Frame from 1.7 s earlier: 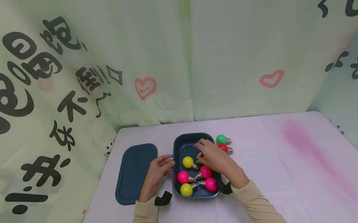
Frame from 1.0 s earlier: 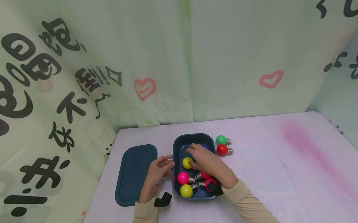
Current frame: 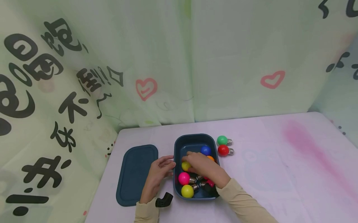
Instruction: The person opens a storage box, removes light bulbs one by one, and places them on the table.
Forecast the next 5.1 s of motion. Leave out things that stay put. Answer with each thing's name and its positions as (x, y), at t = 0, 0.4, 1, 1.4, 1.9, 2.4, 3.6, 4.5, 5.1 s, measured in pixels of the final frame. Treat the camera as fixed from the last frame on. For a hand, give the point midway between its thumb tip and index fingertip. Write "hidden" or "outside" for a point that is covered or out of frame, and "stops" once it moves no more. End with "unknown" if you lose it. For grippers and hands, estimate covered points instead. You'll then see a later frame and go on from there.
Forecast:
yellow light bulb: (187, 166) (188, 163) (196, 159) (203, 159) (214, 158) (221, 157) (227, 162) stops
right hand: (188, 165) (189, 162) (198, 159) (205, 160) (216, 159) (224, 159) (228, 162) (227, 160) (223, 157)

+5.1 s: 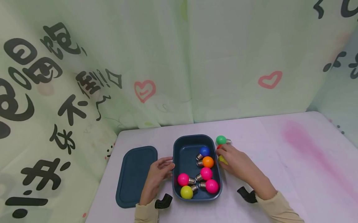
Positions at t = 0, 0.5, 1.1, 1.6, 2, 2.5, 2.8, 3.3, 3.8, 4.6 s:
pink light bulb: (185, 180) (185, 180) (185, 180) (185, 180) (185, 180) (183, 180) (183, 179) (183, 179) (186, 176) (196, 168)
right hand: (222, 157) (212, 159) (198, 164) (191, 167) (186, 171) (185, 175) (185, 176) (185, 178) (186, 175) (197, 168)

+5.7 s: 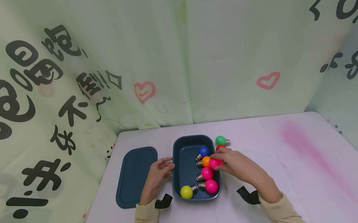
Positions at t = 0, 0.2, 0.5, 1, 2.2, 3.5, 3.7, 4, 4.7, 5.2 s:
pink light bulb: (216, 164) (218, 163) (220, 163) (225, 164) (226, 172) stops
right hand: (217, 165) (218, 164) (220, 164) (226, 166) (227, 173) (224, 167) (221, 167) (216, 169) (202, 175) (196, 180)

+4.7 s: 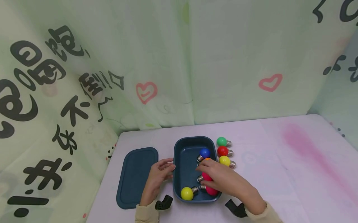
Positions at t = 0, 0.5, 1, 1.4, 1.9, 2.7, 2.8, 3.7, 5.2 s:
yellow light bulb: (189, 193) (189, 193) (189, 193) (187, 194) (185, 192) (188, 189) (189, 189) (201, 186) (219, 183)
right hand: (203, 177) (197, 181) (192, 187) (190, 190) (188, 192) (190, 190) (191, 189) (203, 187) (220, 185)

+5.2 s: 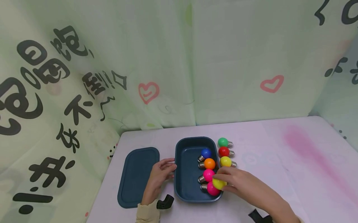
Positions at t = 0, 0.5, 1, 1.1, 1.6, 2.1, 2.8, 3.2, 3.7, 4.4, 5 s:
yellow light bulb: (220, 183) (226, 181) (232, 184) (232, 185) stops
right hand: (222, 185) (228, 184) (233, 186) (233, 188) (232, 191) (232, 189) (232, 187) (230, 179) (224, 171) (212, 161) (207, 155)

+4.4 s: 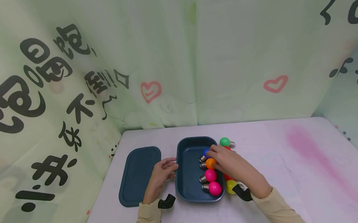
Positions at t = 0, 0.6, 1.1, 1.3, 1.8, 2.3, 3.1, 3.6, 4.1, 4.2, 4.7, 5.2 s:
blue light bulb: (205, 154) (205, 154) (204, 154) (204, 155) (204, 155) (203, 154) (204, 151) (213, 149) (221, 148) (223, 148) (230, 146) (236, 147)
right hand: (214, 161) (209, 155) (206, 154) (206, 154) (206, 154) (205, 154) (209, 152) (217, 152) (224, 151) (226, 151) (233, 148) (238, 148)

